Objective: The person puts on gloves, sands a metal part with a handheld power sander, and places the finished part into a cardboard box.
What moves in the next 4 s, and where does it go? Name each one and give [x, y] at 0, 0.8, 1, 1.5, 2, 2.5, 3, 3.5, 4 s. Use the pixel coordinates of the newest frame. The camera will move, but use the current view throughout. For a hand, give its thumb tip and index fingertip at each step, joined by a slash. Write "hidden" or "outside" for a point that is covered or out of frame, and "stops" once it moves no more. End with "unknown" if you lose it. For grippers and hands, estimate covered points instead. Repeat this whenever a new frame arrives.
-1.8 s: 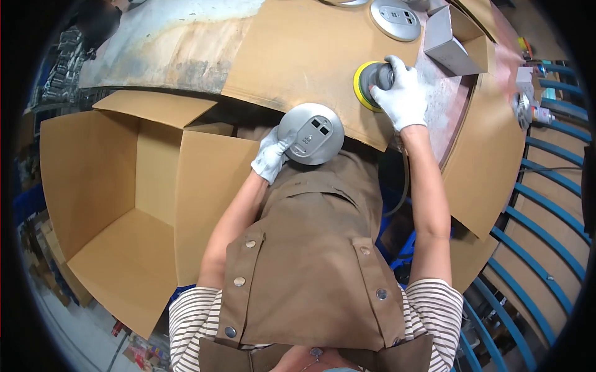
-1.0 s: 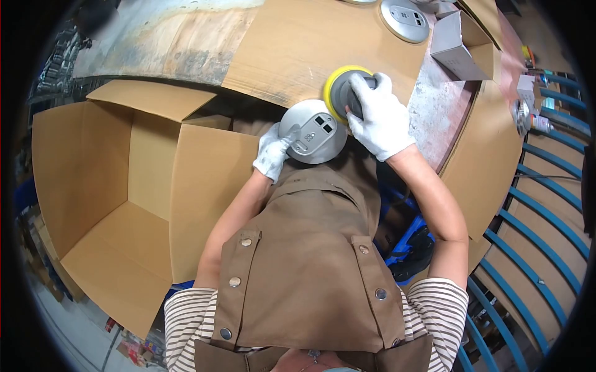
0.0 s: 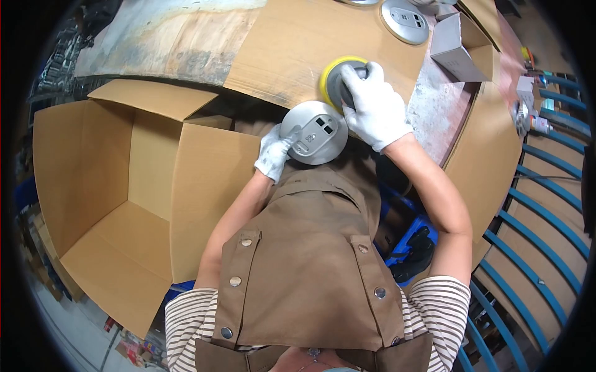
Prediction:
gray and yellow power sander: [346, 86] [331, 92] [341, 87] [325, 84] [328, 87] [335, 91] [379, 105] [364, 143] [371, 151]
right hand: [350, 103]/[342, 71] [337, 112]/[331, 79] [345, 105]/[342, 71] [333, 103]/[317, 73] [336, 105]/[322, 75] [341, 107]/[333, 76] [379, 115]/[394, 80] [367, 164]/[358, 136] [378, 169]/[377, 133]

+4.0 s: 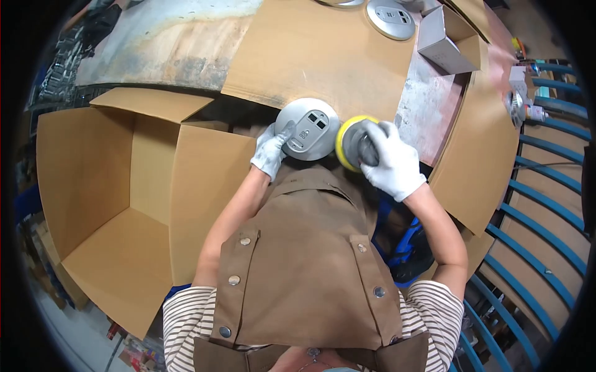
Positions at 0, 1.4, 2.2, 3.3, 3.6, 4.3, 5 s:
round silver metal cover: [307, 129] [314, 118] [306, 117] [306, 124] [307, 125] [314, 128] [313, 128]
gray and yellow power sander: [361, 143] [381, 82] [380, 81] [347, 102] [343, 92] [376, 103] [337, 95]
right hand: [370, 161]/[365, 125] [342, 111]/[331, 117] [379, 84]/[396, 54] [348, 121]/[345, 89] [344, 113]/[338, 75] [373, 115]/[393, 77] [342, 106]/[338, 73]

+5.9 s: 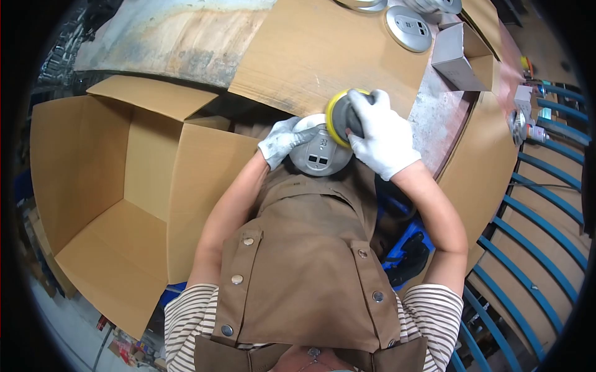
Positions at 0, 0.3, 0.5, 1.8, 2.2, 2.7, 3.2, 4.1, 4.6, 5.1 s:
round silver metal cover: [320, 145] [320, 145] [320, 145] [318, 143] [318, 147] [318, 146] [318, 142] [318, 136] [155, 150] [164, 138]
gray and yellow power sander: [352, 118] [351, 126] [375, 139] [408, 93] [408, 93] [408, 93] [401, 89] [350, 120] [402, 90] [401, 83]
left hand: [318, 132]/[314, 124] [316, 133]/[312, 124] [317, 132]/[313, 124] [300, 143]/[305, 127] [302, 145]/[302, 130] [306, 147]/[304, 131] [308, 141]/[307, 129] [333, 145]/[323, 132] [122, 170]/[127, 155] [146, 131]/[153, 122]
right hand: [356, 132]/[353, 95] [356, 141]/[352, 106] [379, 152]/[385, 113] [355, 137]/[353, 130] [344, 132]/[350, 133] [383, 111]/[389, 100] [396, 85]/[418, 65] [353, 136]/[367, 94] [400, 97]/[424, 73] [405, 95]/[424, 69]

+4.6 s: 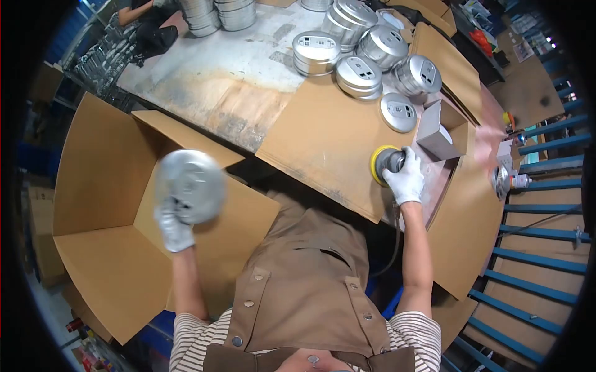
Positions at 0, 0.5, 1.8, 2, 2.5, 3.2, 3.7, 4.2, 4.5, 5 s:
round silver metal cover: [191, 186] [186, 183] hidden hidden hidden hidden hidden [221, 190] stops
large open cardboard box: [145, 223] [145, 223] [145, 223] [145, 223] [147, 226] [156, 231] [149, 226] stops
left hand: [166, 189]/[170, 180] [173, 170]/[180, 166] [188, 175]/[184, 171] [191, 186]/[202, 189] [221, 218]/[211, 211] [240, 222]/[230, 210] [272, 188]/[259, 178] [295, 194]/[287, 181] [306, 196]/[299, 184] [313, 196]/[308, 186]
right hand: [387, 170]/[405, 149] [390, 168]/[404, 146] [388, 162]/[406, 140] [388, 161]/[405, 140] [386, 162]/[402, 138] [388, 164]/[405, 141] [398, 123]/[411, 117] [386, 118]/[411, 101] [381, 113]/[410, 99] [404, 104]/[418, 96]

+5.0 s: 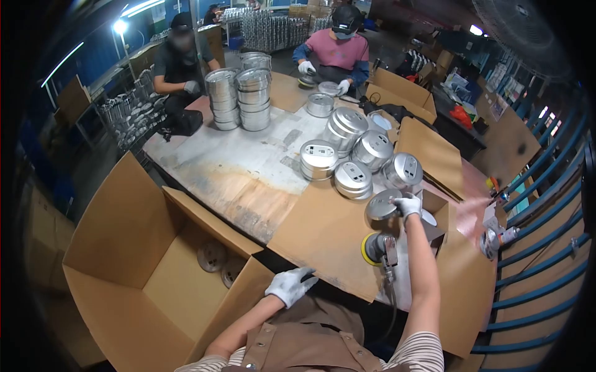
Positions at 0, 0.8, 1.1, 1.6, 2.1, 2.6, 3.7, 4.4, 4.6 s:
gray and yellow power sander: [379, 248] [379, 248] [379, 248] [379, 248] [379, 248] [379, 248] [357, 261] [352, 261] [330, 268]
round silver metal cover: [384, 206] [333, 250] [337, 249] [336, 252] [338, 255] [334, 261] [333, 272] [334, 271] [316, 279]
left hand: [316, 278]/[311, 271] [307, 250]/[312, 247] [311, 252]/[313, 247] [310, 254]/[313, 249] [312, 255]/[316, 250] [308, 261]/[313, 257] [317, 272]/[318, 271] [314, 268]/[319, 269] [307, 266]/[318, 268]
right hand: [391, 199]/[403, 190] [350, 255]/[358, 240] [352, 257]/[360, 242] [365, 250]/[361, 244] [366, 253]/[362, 246] [359, 260]/[358, 252] [357, 263]/[367, 243] [354, 263]/[358, 244] [335, 274]/[332, 255]

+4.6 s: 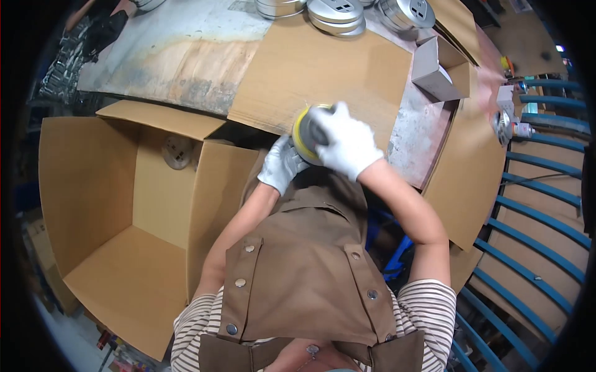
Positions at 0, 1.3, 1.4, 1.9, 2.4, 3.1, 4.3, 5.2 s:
gray and yellow power sander: [316, 134] [373, 133] [368, 132] [347, 123] [333, 115] [344, 109] [371, 97] [374, 93]
round silver metal cover: [300, 149] [309, 155] [308, 157] [309, 158] [310, 157] [309, 158] [309, 162] [309, 166]
left hand: [285, 133]/[301, 133] [291, 159]/[289, 152] [290, 160]/[289, 152] [299, 157]/[294, 154] [300, 156]/[296, 155] [300, 158]/[294, 155] [292, 156]/[297, 150] [282, 135]/[299, 146]
right hand: [324, 145]/[316, 116] [373, 145]/[392, 113] [369, 145]/[385, 112] [352, 139]/[347, 109] [341, 133]/[329, 105] [347, 126]/[338, 97] [368, 104]/[387, 73] [372, 100]/[393, 73]

